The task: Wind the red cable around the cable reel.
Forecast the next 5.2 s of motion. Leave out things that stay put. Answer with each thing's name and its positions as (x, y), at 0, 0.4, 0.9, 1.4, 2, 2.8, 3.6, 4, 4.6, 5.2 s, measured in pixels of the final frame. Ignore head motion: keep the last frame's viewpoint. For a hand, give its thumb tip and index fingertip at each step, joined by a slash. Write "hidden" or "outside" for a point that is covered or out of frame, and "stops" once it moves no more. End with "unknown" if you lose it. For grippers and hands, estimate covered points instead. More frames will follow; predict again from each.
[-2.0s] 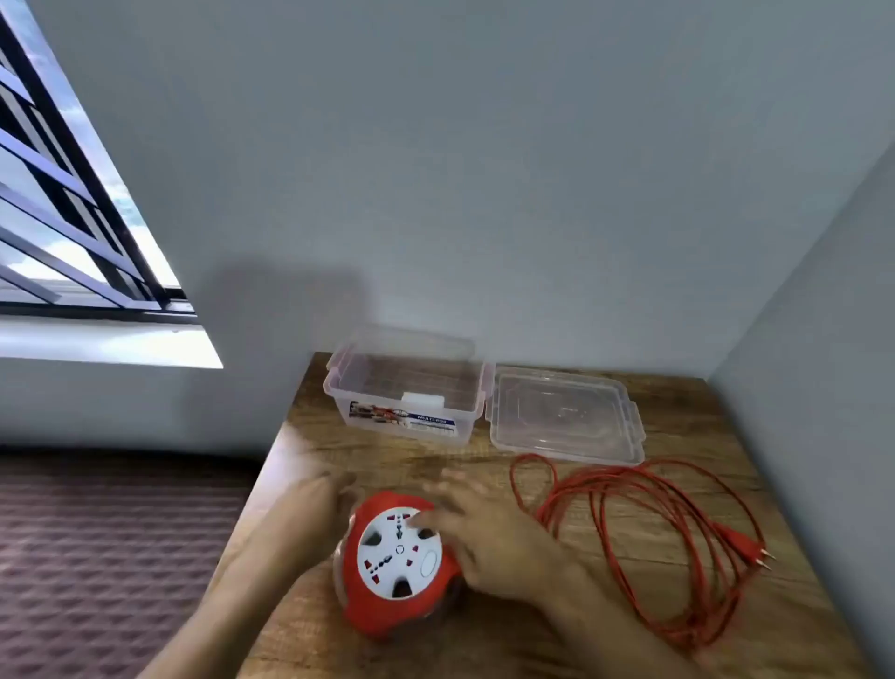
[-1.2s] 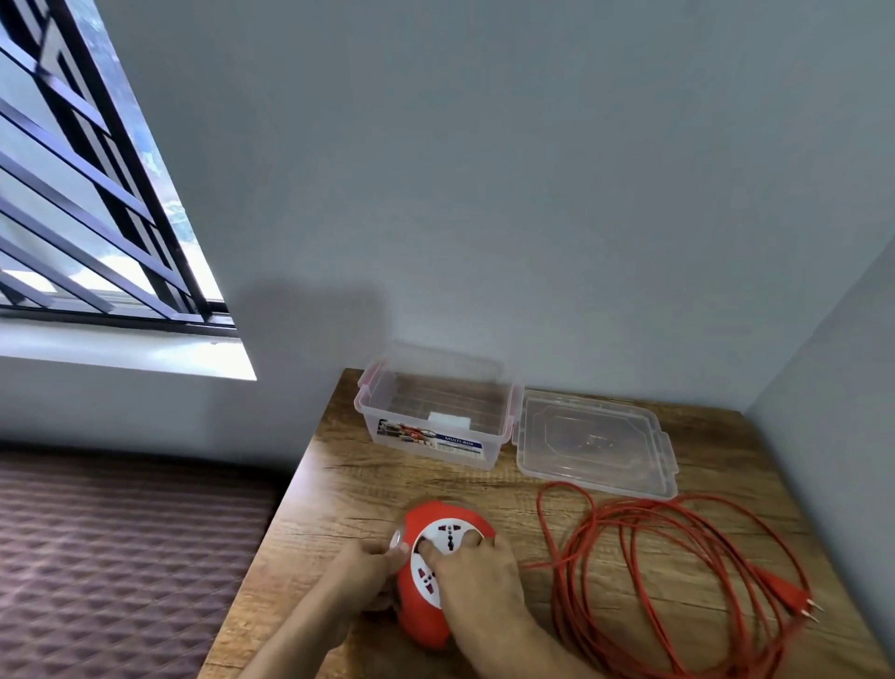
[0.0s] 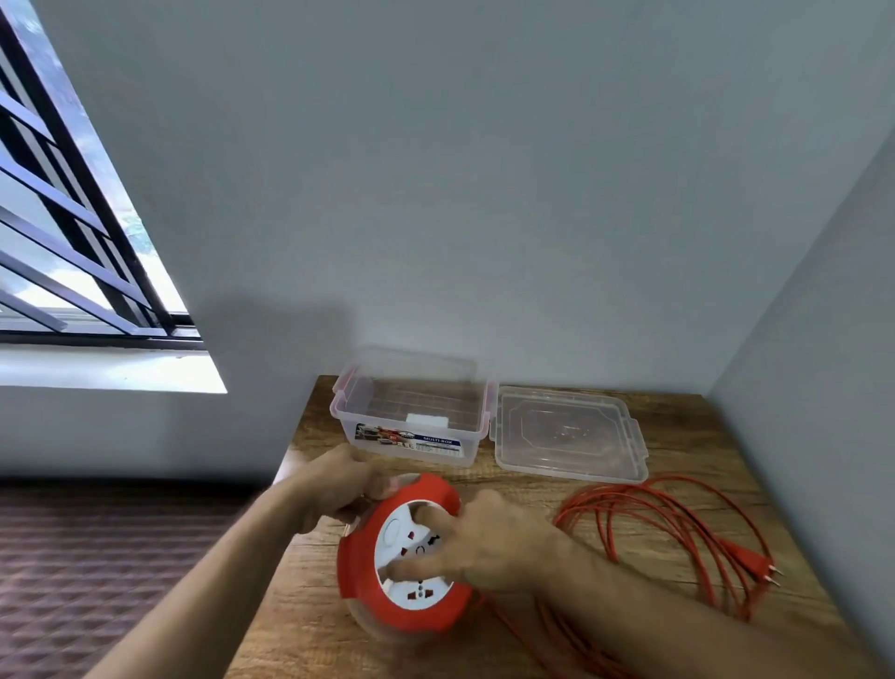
red and white cable reel: (407, 556) (438, 493) (425, 517) (422, 527) (449, 508) (418, 563) (468, 488) (440, 506) (446, 509) (463, 515)
left hand: (398, 486)/(399, 484) (400, 462)/(413, 467) (412, 467)/(421, 478) (413, 448)/(411, 466) (451, 496)/(452, 479) (443, 490)/(444, 483) (461, 509)/(452, 485) (414, 468)/(410, 484) (429, 473)/(428, 481) (440, 507)/(439, 508)
right hand: (441, 574)/(384, 564) (418, 487)/(456, 455) (441, 518)/(423, 493) (460, 544)/(408, 525) (445, 492)/(466, 491) (460, 574)/(407, 571) (463, 472)/(492, 462) (494, 528)/(431, 521) (453, 537)/(430, 474) (467, 515)/(485, 491)

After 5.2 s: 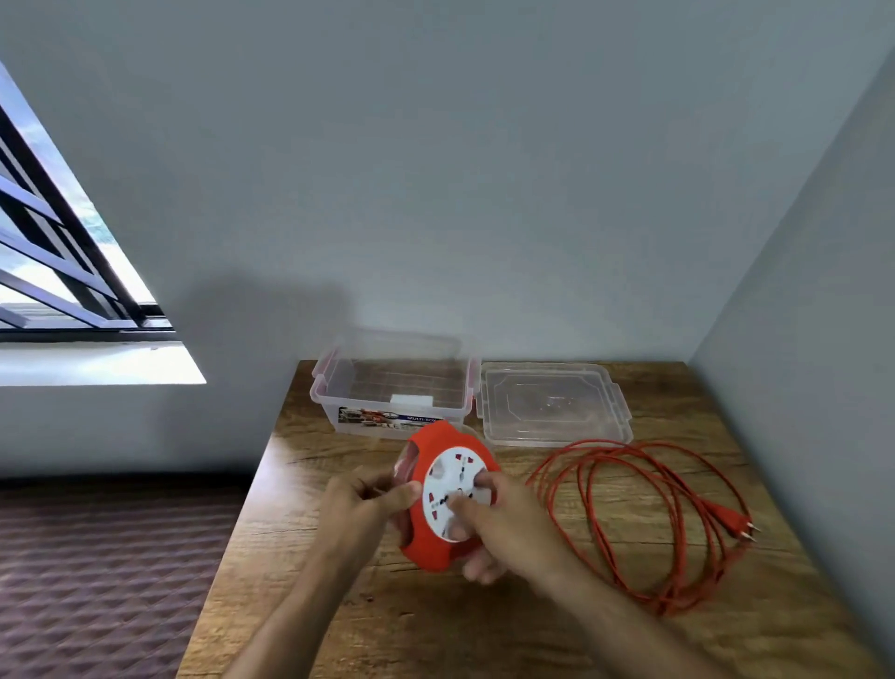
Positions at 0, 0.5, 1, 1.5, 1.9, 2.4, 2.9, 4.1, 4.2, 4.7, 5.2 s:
red and white cable reel: (446, 493) (412, 535) (431, 477) (434, 461) (418, 533) (443, 503) (426, 479) (439, 492) (431, 498) (428, 532) (455, 472)
red cable with plug: (639, 521) (641, 515) (640, 508) (637, 502) (640, 512) (646, 518) (655, 514) (647, 506) (647, 507) (648, 510) (656, 516)
left hand: (424, 486)/(423, 487) (408, 475)/(417, 473) (407, 459)/(415, 455) (400, 460)/(405, 454) (404, 482)/(405, 485) (407, 493)/(416, 485) (377, 474)/(390, 481) (401, 499)/(406, 492) (386, 493)/(400, 499) (406, 487)/(401, 507) (422, 515)/(419, 481)
right hand: (451, 493)/(469, 468) (465, 548)/(402, 538) (432, 498)/(427, 436) (454, 462)/(463, 436) (466, 542)/(400, 540) (428, 521)/(444, 455) (466, 486)/(460, 446) (446, 485)/(456, 489) (462, 505)/(453, 456) (447, 559)/(400, 523) (463, 456)/(457, 479)

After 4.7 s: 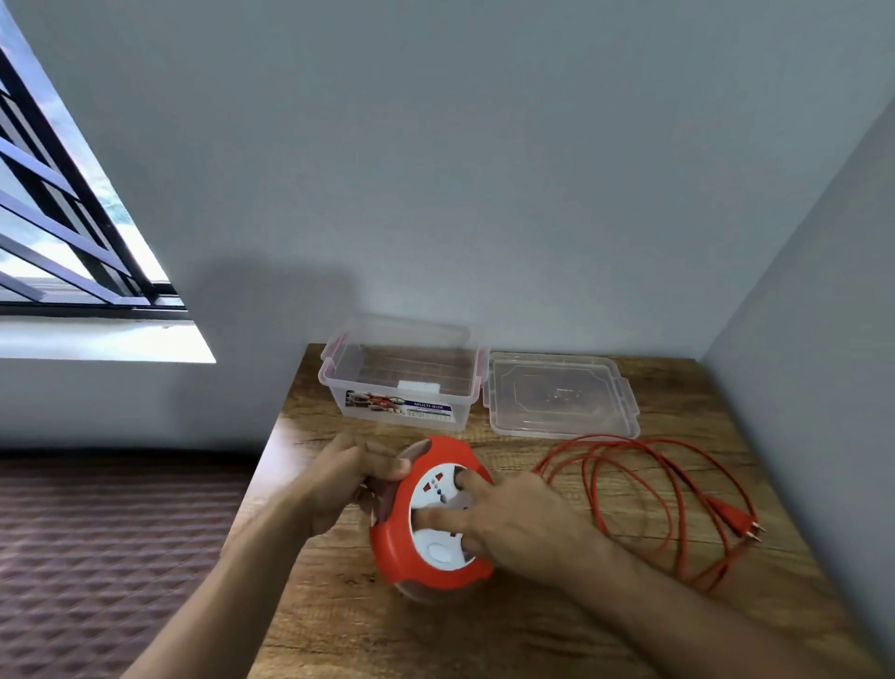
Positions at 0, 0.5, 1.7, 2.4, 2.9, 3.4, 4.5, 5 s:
red and white cable reel: (432, 517) (461, 459) (465, 474) (439, 520) (456, 502) (448, 519) (444, 515) (429, 533)
left hand: (411, 471)/(406, 491) (427, 499)/(425, 466) (433, 510)/(433, 473) (434, 465)/(414, 484) (430, 480)/(440, 482) (421, 474)/(409, 498) (409, 474)/(398, 501) (421, 469)/(422, 481)
right hand: (450, 543)/(404, 506) (469, 442)/(462, 466) (465, 455)/(473, 465) (470, 534)/(414, 519) (443, 502)/(489, 480) (483, 536)/(432, 513) (483, 543)/(427, 514) (470, 554)/(417, 537)

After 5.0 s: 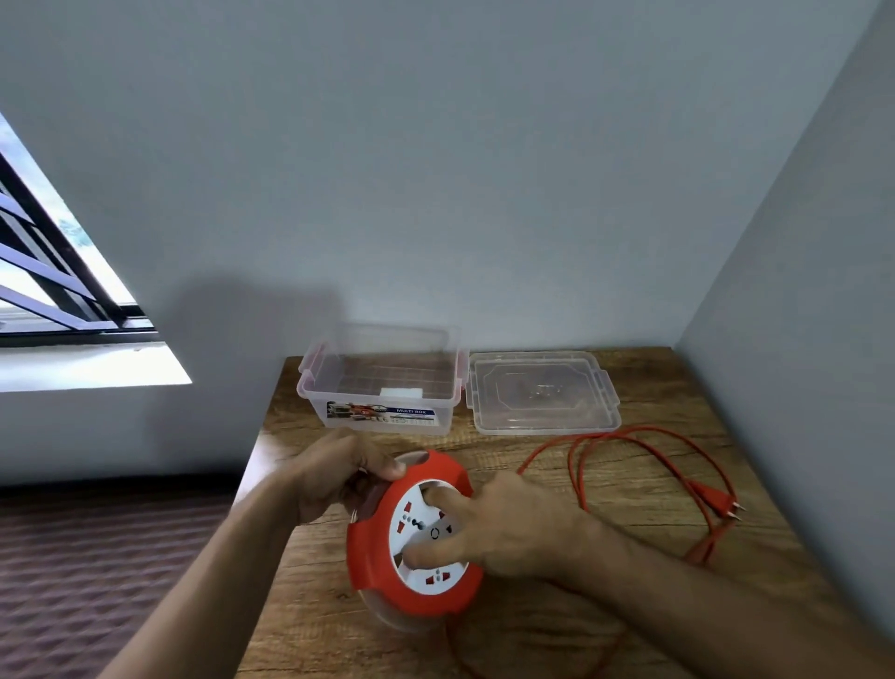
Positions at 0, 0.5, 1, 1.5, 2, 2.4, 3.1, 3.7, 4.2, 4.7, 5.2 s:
red and white cable reel: (415, 539) (422, 501) (438, 486) (418, 520) (427, 499) (441, 501) (413, 537) (428, 507) (418, 528) (391, 576) (393, 549)
red cable with plug: (639, 501) (639, 496) (633, 497) (639, 490) (624, 497) (600, 492) (589, 478) (568, 483) (555, 470) (547, 476) (551, 479)
left hand: (404, 476)/(405, 487) (396, 460)/(395, 473) (420, 484)/(422, 467) (389, 471)/(366, 493) (406, 477)/(408, 474) (421, 484)/(438, 462) (416, 480)/(400, 493) (409, 463)/(414, 472) (396, 467)/(399, 485) (407, 500)/(395, 509) (412, 482)/(387, 496)
right hand: (459, 556)/(404, 545) (415, 519)/(423, 451) (435, 464)/(461, 465) (468, 541)/(410, 527) (430, 525)/(419, 459) (440, 486)/(468, 474) (472, 554)/(415, 563) (425, 518)/(429, 452) (483, 550)/(426, 530) (451, 577)/(408, 590) (437, 566)/(398, 573)

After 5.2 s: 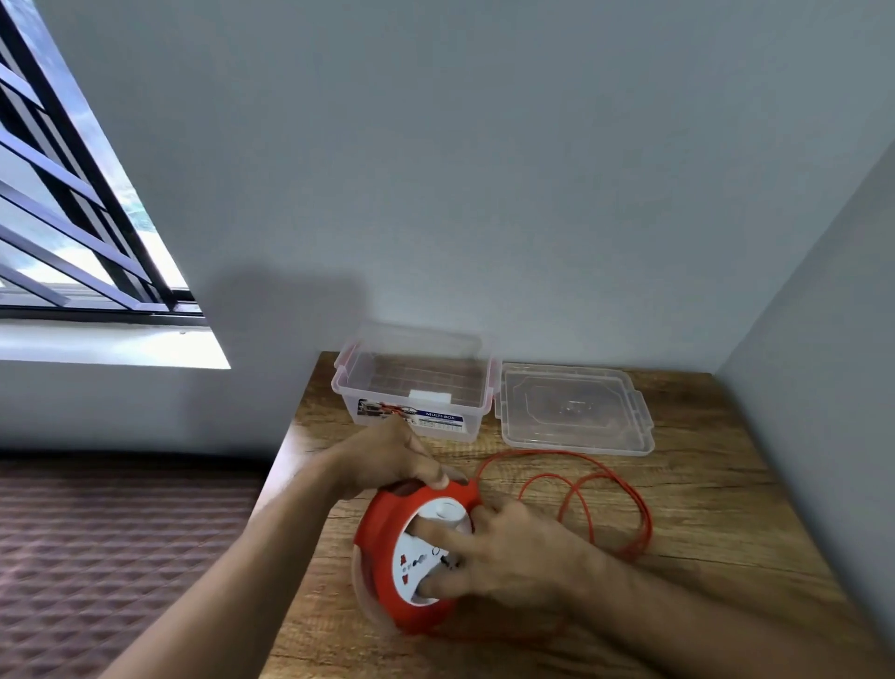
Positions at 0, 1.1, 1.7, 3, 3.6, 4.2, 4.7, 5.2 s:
red and white cable reel: (417, 553) (431, 479) (462, 516) (451, 527) (446, 507) (425, 552) (423, 557) (460, 478)
red cable with plug: (582, 500) (587, 494) (590, 507) (598, 507) (603, 504) (579, 480) (577, 488) (594, 503)
left hand: (440, 488)/(415, 499) (414, 429)/(412, 451) (442, 470)/(451, 479) (440, 459)/(436, 494) (438, 441)/(444, 447) (460, 473)/(460, 471) (468, 471)/(462, 476) (453, 433)/(459, 417)
right hand: (459, 575)/(420, 578) (478, 535)/(448, 512) (446, 507)/(460, 465) (450, 549)/(449, 477) (464, 495)/(462, 446) (497, 557)/(440, 556) (453, 565)/(409, 593) (452, 488)/(483, 442)

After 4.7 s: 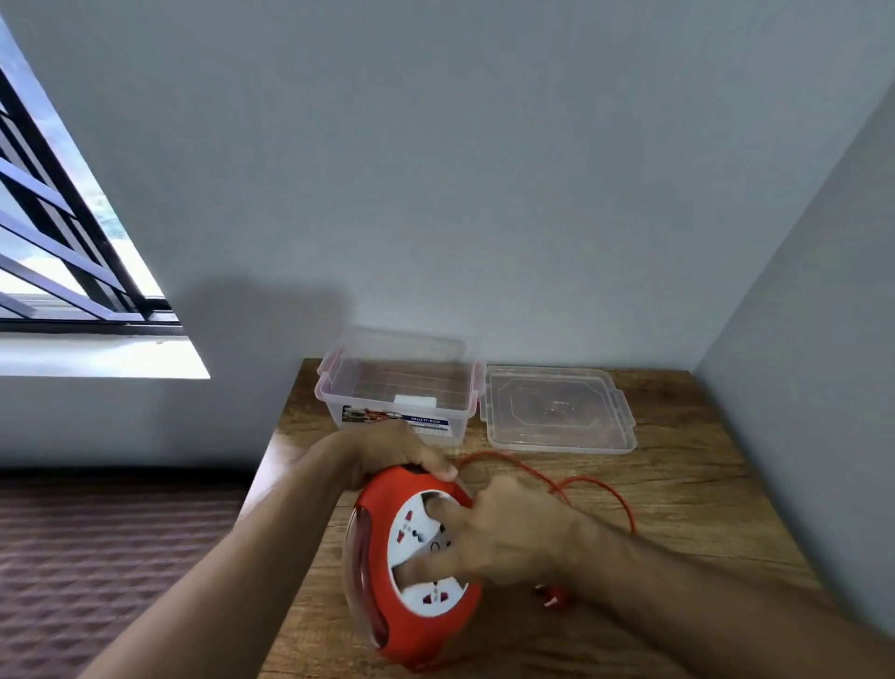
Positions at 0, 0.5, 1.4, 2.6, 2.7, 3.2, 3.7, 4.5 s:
red and white cable reel: (411, 563) (446, 482) (418, 557) (476, 479) (479, 476) (434, 512) (441, 516) (452, 484)
red cable with plug: (562, 487) (579, 502) (586, 491) (604, 514) (604, 515) (564, 590) (566, 629) (589, 620)
left hand: (454, 474)/(449, 480) (439, 437)/(444, 420) (450, 480)/(453, 476) (483, 476)/(464, 432) (489, 481)/(467, 439) (444, 445)/(446, 447) (460, 444)/(465, 448) (435, 433)/(432, 430)
right hand: (441, 570)/(397, 600) (438, 492)/(469, 445) (492, 564)/(428, 571) (485, 471)/(475, 496) (485, 474)/(469, 492) (492, 522)/(422, 510) (449, 543)/(423, 477) (487, 493)/(466, 448)

